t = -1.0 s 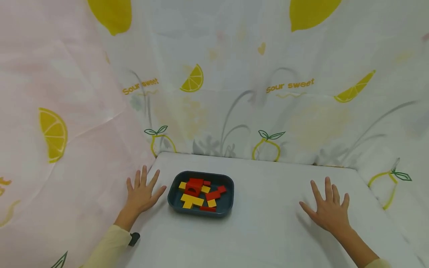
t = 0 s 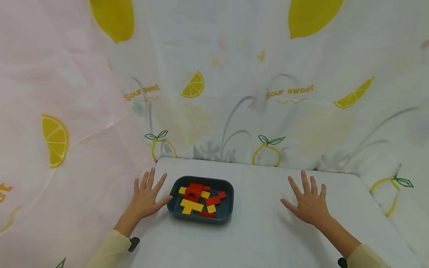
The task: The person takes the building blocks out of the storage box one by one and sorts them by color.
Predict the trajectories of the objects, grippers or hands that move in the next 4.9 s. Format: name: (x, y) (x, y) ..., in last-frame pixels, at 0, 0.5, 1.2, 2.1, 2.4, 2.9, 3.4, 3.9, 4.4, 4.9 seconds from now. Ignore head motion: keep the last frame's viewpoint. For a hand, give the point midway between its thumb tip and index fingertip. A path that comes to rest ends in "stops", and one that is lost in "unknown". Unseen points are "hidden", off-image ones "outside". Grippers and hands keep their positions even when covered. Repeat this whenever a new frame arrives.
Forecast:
red arch block: (193, 194) (193, 194) (193, 194) (192, 193) (192, 194) (193, 194) (192, 196) (199, 189) (206, 177) (226, 174)
left hand: (165, 187) (182, 191) (181, 195) (182, 196) (181, 197) (182, 197) (183, 197) (181, 197) (175, 198) (169, 200)
right hand: (282, 191) (253, 188) (206, 191) (189, 193) (189, 193) (189, 196) (188, 198) (195, 190) (203, 179) (223, 177)

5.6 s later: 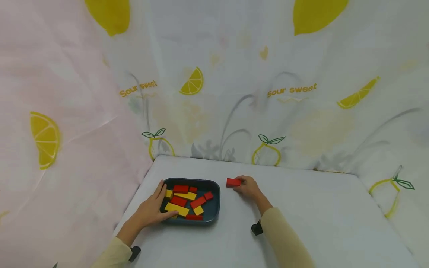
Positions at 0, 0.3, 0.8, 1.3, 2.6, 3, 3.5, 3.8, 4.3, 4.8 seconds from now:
right hand: (231, 184) (233, 184) (234, 185) (233, 186) (233, 185) (233, 184) (233, 184) (234, 184) (239, 178) (218, 178)

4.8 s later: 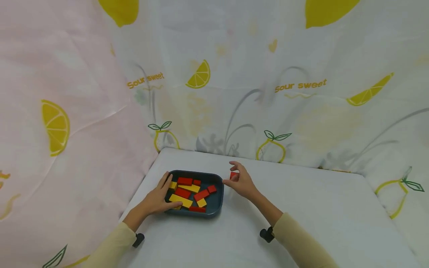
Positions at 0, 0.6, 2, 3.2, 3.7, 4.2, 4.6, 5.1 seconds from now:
long yellow rectangular block: (180, 201) (180, 201) (180, 201) (179, 201) (179, 194) (181, 189) (180, 198) (177, 201)
right hand: (222, 173) (190, 184) (180, 205) (177, 203) (177, 196) (180, 192) (177, 198) (179, 190)

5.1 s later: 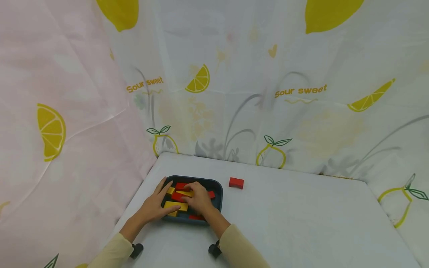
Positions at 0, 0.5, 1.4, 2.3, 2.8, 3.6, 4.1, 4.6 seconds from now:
red rectangular block: (178, 197) (179, 198) (179, 197) (179, 195) (181, 192) (183, 188) (183, 186) (187, 183)
right hand: (178, 195) (175, 203) (177, 198) (175, 197) (178, 194) (177, 189) (179, 186) (182, 186)

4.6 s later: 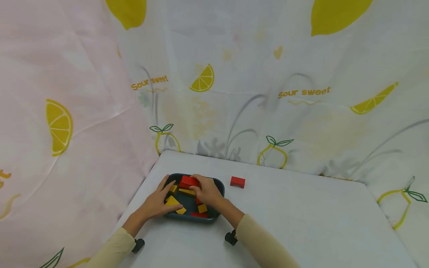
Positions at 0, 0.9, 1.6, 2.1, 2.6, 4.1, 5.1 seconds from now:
red rectangular block: (190, 181) (214, 183) (233, 184) (245, 191) (256, 192) (251, 186) (250, 186)
right hand: (184, 184) (211, 186) (229, 186) (243, 193) (254, 194) (248, 187) (248, 187)

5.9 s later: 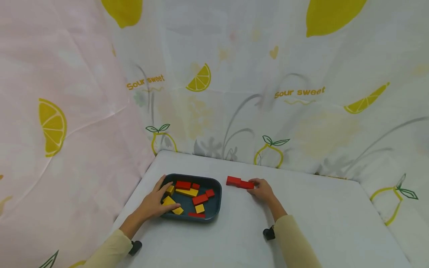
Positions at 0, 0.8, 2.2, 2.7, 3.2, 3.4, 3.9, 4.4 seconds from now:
yellow wedge block: (188, 192) (188, 192) (188, 192) (182, 194) (181, 197) stops
right hand: (245, 186) (248, 182) (183, 185) (179, 192) stops

